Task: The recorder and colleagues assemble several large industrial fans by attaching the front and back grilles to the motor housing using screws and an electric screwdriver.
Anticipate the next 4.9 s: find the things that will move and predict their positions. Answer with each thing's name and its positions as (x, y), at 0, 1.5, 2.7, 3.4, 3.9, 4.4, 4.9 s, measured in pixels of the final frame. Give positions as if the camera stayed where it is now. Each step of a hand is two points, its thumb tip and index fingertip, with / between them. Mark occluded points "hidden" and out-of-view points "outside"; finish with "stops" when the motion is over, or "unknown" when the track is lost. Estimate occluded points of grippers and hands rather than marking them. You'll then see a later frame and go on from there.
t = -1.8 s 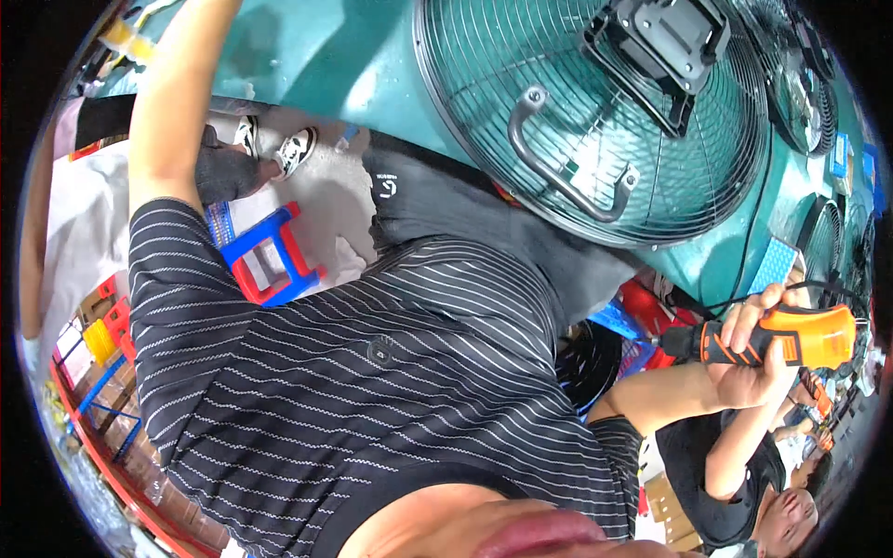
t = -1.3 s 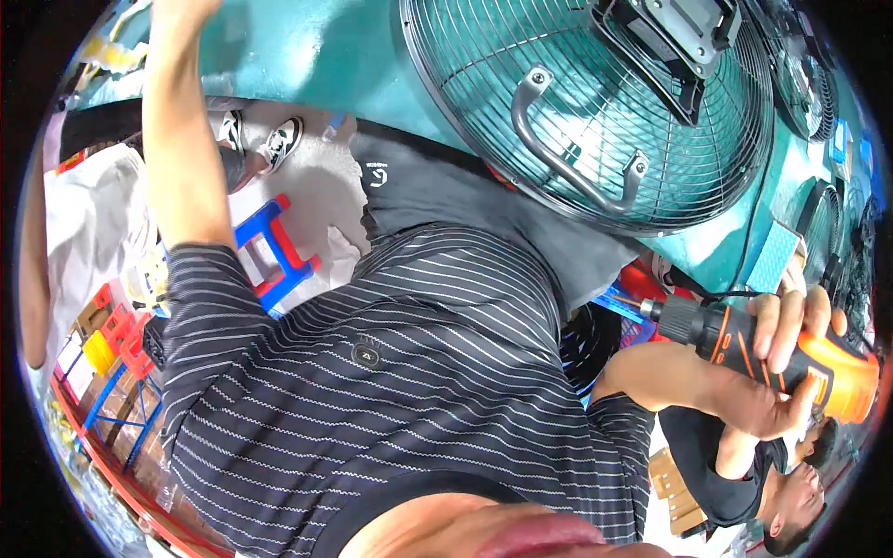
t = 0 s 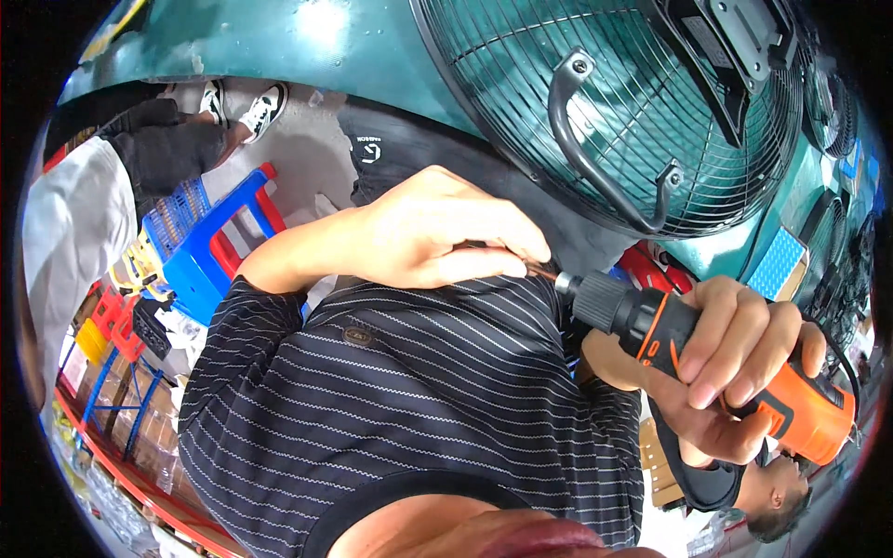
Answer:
orange and black electric screwdriver: (712, 356) (643, 308) (772, 363) (758, 373) (782, 322) (798, 310) (794, 325)
round black fan grille with handle: (614, 77) (624, 85) (626, 61) (646, 52) (659, 46) (666, 59) (662, 52)
left hand: (515, 277)/(535, 253) (523, 207)/(490, 169) (496, 169)/(568, 112) (492, 169)/(540, 121) (518, 164)/(562, 93) (531, 168)/(631, 122) (524, 168)/(625, 116)
right hand: (740, 453)/(809, 357) (624, 435)/(803, 370) (799, 421)/(829, 364) (774, 352)/(785, 354) (784, 295)/(795, 307) (792, 294)/(799, 310) (793, 308)/(792, 317)

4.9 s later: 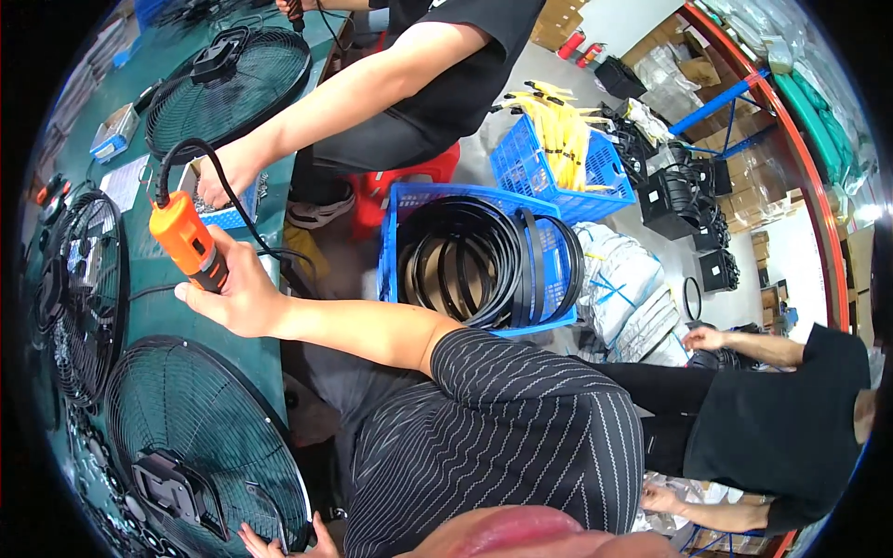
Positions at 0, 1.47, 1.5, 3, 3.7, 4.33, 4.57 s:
orange and black electric screwdriver: (191, 247) (193, 310) (193, 312) (240, 399) (237, 465) (271, 493) (274, 504)
left hand: (309, 513)/(258, 535) outside outside (346, 510)/(343, 516) (351, 507)/(342, 517) (347, 506)/(336, 514) (341, 516)/(328, 522)
right hand: (183, 295)/(190, 261) (194, 344)/(184, 287) (194, 345)/(184, 289) (207, 393)/(191, 380) (270, 515)/(209, 480) (248, 521)/(183, 484) (251, 538)/(196, 506)

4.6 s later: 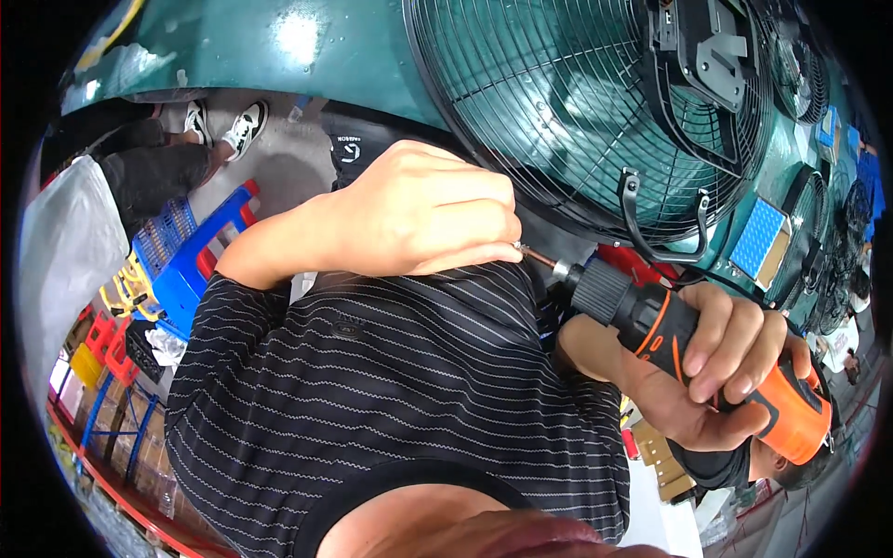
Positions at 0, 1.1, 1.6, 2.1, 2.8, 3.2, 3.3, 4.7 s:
orange and black electric screwdriver: (698, 349) (621, 336) (621, 309) (626, 292) (593, 266) (587, 271) (592, 267) (785, 301)
round black fan grille with handle: (593, 84) (579, 88) (583, 81) (579, 78) (583, 71) (578, 66) (577, 65) (664, 117)
left hand: (503, 258)/(505, 232) (471, 191)/(442, 175) (475, 190)/(442, 169) (476, 192)/(446, 169) (477, 192)/(449, 167) (481, 187)/(446, 164) (480, 187)/(446, 164) (552, 201)/(568, 182)
right hand: (753, 439)/(805, 362) (615, 459)/(776, 390) (609, 419)/(789, 337) (623, 403)/(811, 290) (566, 342)/(775, 227) (547, 348)/(726, 264) (559, 343)/(742, 241) (804, 294)/(798, 277)

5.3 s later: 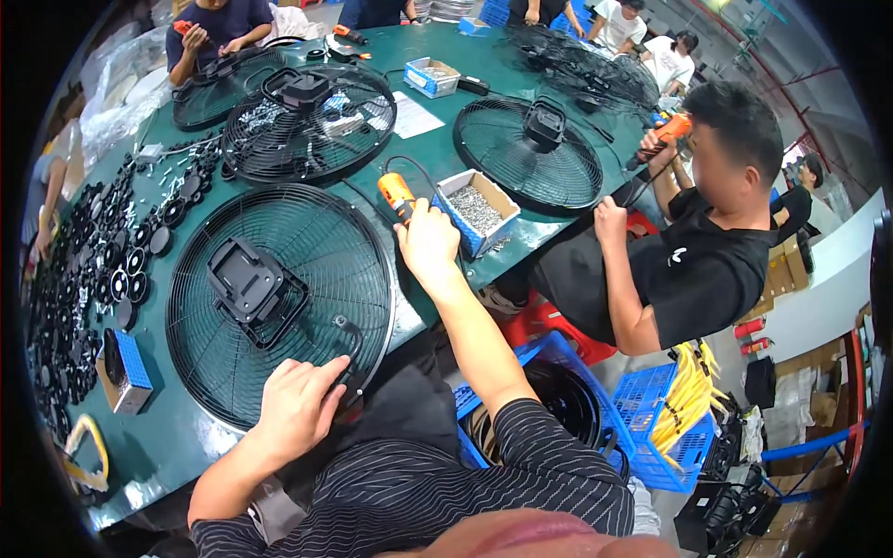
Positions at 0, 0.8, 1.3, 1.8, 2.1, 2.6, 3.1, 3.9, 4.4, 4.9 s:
orange and black electric screwdriver: (406, 209) (413, 230) (424, 243) (444, 203) (408, 323) (289, 442) (286, 440) (268, 448) (303, 416) (405, 223)
round black fan grille with handle: (279, 304) (195, 240) (224, 344) (235, 382) (250, 377) (255, 386) (257, 389) (259, 388) (241, 392) (219, 380)
left hand: (339, 393)/(340, 356) (167, 161)/(188, 140) (216, 328)/(217, 293) (287, 437)/(271, 422) (307, 448)/(301, 441) (312, 435)/(303, 441) (314, 437)/(304, 443) (317, 438)/(303, 435) (297, 446)/(291, 446) (215, 372)/(194, 373)
right hand: (396, 227)/(421, 209) (379, 279)/(391, 249) (405, 246)/(418, 214) (426, 209)/(431, 194) (374, 303)/(355, 231) (250, 463)/(227, 401) (253, 459)/(231, 401) (238, 470)/(209, 420) (277, 441)/(244, 364) (392, 247)/(418, 223)

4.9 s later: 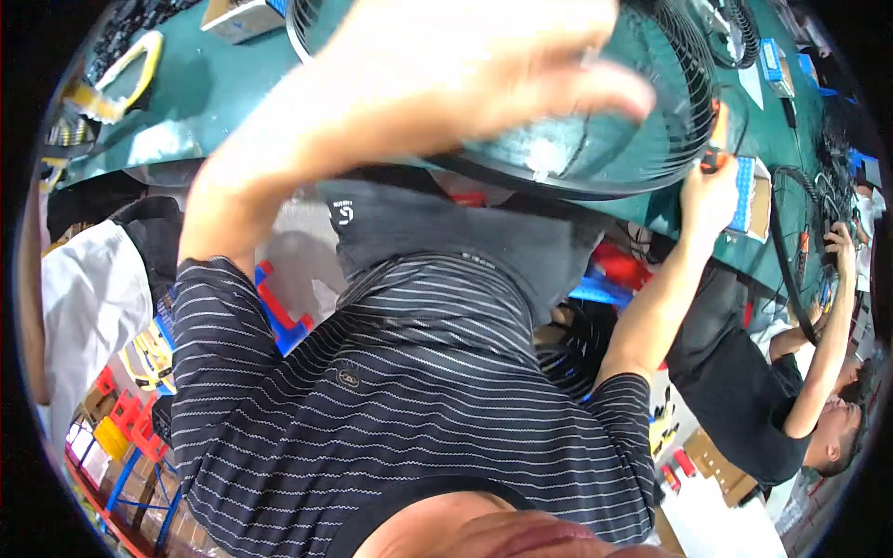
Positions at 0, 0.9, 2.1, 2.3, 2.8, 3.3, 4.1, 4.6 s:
orange and black electric screwdriver: (714, 146) (679, 155) (694, 166) stops
round black fan grille with handle: (516, 77) outside (567, 64) (550, 96) (499, 148) (640, 99) outside hidden
right hand: (690, 146)/(719, 156) (666, 141)/(695, 156) (638, 190)/(619, 185) (642, 225)/(617, 226) (675, 263)/(635, 269) (747, 307)/(747, 294) (771, 278)/(734, 239) unknown

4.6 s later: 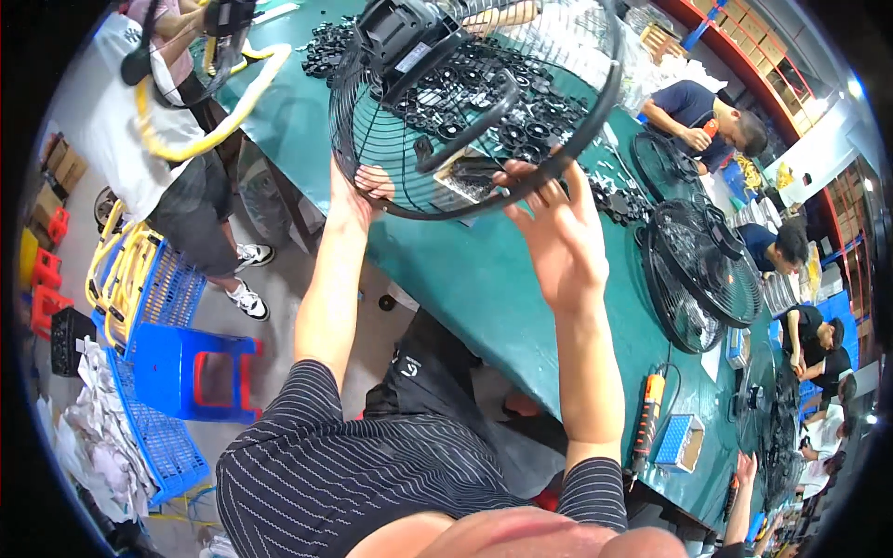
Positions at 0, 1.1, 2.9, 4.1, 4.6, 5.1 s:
round black fan grille with handle: (474, 91) (424, 93) (466, 105) (466, 105) (466, 105) hidden
round black fan grille with handle: (707, 259) (707, 259) (700, 204) (542, 109) (542, 109) hidden
round black fan grille with handle: (679, 290) (679, 290) (679, 290) (687, 295) (687, 271) (567, 123)
left hand: (335, 144)/(353, 172) (358, 87)/(366, 90) (722, 198)/(731, 144) (709, 277)/(722, 245) (711, 273)/(727, 238) (625, 121)/(627, 87)
right hand: (565, 205)/(555, 145) (574, 219)/(567, 206) (611, 417)/(619, 416) stops

